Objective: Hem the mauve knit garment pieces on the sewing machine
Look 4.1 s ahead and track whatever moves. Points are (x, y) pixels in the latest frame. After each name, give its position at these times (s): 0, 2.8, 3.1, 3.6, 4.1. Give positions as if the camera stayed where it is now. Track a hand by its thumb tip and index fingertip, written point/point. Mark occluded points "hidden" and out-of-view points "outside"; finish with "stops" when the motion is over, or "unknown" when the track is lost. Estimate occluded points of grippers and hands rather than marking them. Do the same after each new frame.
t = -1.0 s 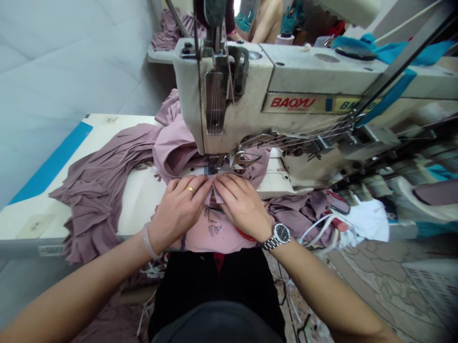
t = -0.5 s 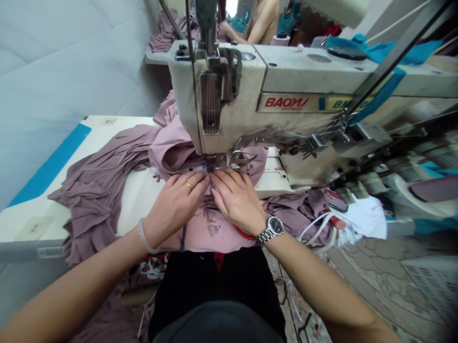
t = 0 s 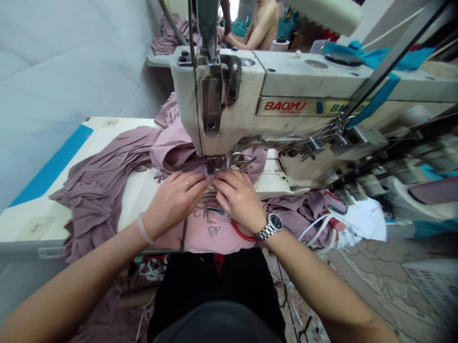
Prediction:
mauve knit fabric piece: hidden (152, 130) (156, 148) (175, 159) (176, 159)
left hand: (205, 192)/(209, 183) (115, 129)/(106, 133) (108, 144)/(104, 151) (193, 196)/(208, 184) (182, 199)/(201, 183)
right hand: (217, 190)/(210, 182) (259, 157)/(259, 159) (303, 186)/(304, 192) (235, 196)/(223, 186) (228, 203)/(218, 189)

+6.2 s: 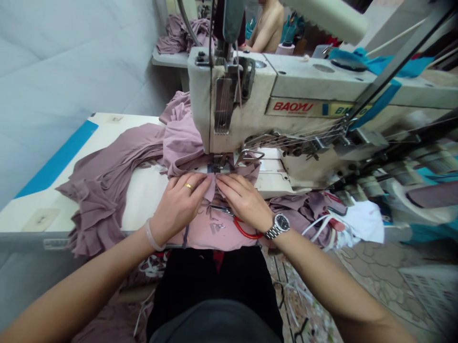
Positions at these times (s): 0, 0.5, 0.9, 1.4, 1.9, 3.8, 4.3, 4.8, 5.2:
mauve knit fabric piece: hidden hidden hidden hidden hidden (148, 134) (167, 114) (175, 144) (180, 147)
left hand: (202, 193)/(211, 178) (204, 194)/(213, 179) (203, 192)/(214, 178) (205, 191)/(213, 178) (211, 191)/(214, 179) (147, 117)/(143, 124) (164, 108)/(152, 112) (156, 152)/(144, 154) (148, 156)/(144, 159)
right hand: (226, 194)/(214, 182) (222, 194)/(215, 185) (222, 193)/(214, 181) (220, 190)/(214, 176) (219, 187)/(213, 179) unknown

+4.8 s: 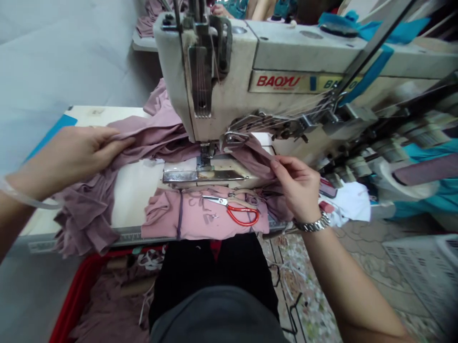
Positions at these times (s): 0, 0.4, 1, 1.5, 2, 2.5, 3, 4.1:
mauve knit fabric piece: (157, 133) (163, 137) (170, 145) (170, 148) (170, 148) (171, 147) (170, 145) (173, 144)
left hand: (137, 143)/(127, 148) (130, 149)/(127, 152) (158, 181)/(163, 170) (194, 187)/(206, 175) (198, 187)/(206, 172) (196, 186)/(206, 170) (196, 182)/(204, 167) (204, 181)/(203, 165)
right hand: (273, 163)/(272, 159) (267, 163)/(270, 159) (231, 187)/(225, 179) (223, 192)/(213, 175) (212, 187)/(207, 172) (212, 186)/(208, 170) (209, 182)/(205, 166) (214, 173)/(205, 167)

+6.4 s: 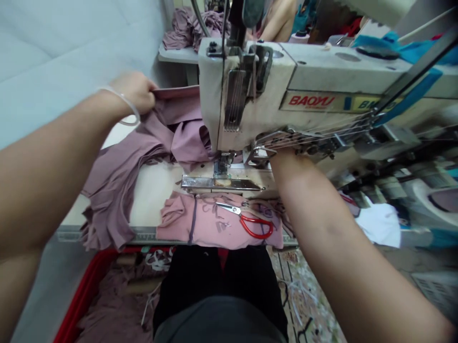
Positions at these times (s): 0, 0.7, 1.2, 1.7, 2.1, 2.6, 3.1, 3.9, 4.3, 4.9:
mauve knit fabric piece: (175, 103) (171, 124) (193, 154) (192, 150) (194, 152) (194, 152) (194, 152) (193, 150) (194, 150) (193, 144)

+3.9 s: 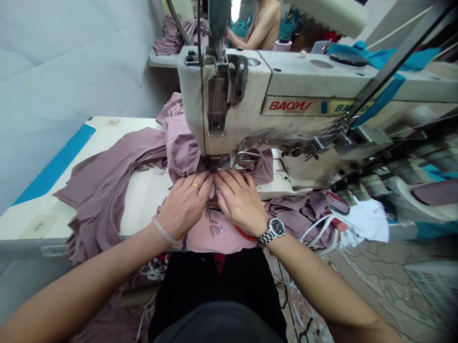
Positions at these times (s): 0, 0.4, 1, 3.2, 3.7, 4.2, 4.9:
mauve knit fabric piece: (184, 155) (184, 156) (184, 150) (192, 143) (192, 143) hidden hidden
mauve knit fabric piece: hidden hidden hidden (170, 156) (170, 155) (170, 154) (186, 163)
left hand: (206, 193)/(212, 177) (210, 196)/(212, 185) (206, 189)/(209, 180) (175, 146)/(174, 144) unknown
right hand: (218, 193)/(213, 178) (218, 193)/(213, 186) (224, 184)/(217, 177) unknown

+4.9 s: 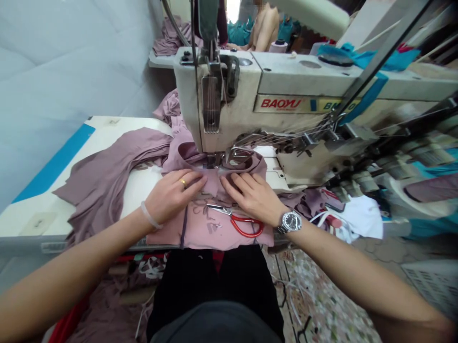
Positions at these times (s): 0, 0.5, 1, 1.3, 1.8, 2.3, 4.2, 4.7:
left hand: (199, 191)/(207, 181) (200, 193)/(209, 181) (204, 193)/(213, 178) (201, 193)/(212, 179) (205, 191)/(211, 176) (208, 192)/(210, 182) (171, 117)/(171, 118) unknown
right hand: (234, 191)/(222, 179) (223, 195)/(217, 181) (216, 198)/(213, 180) (217, 198)/(212, 181) (213, 191)/(211, 174) (215, 188)/(209, 181) unknown

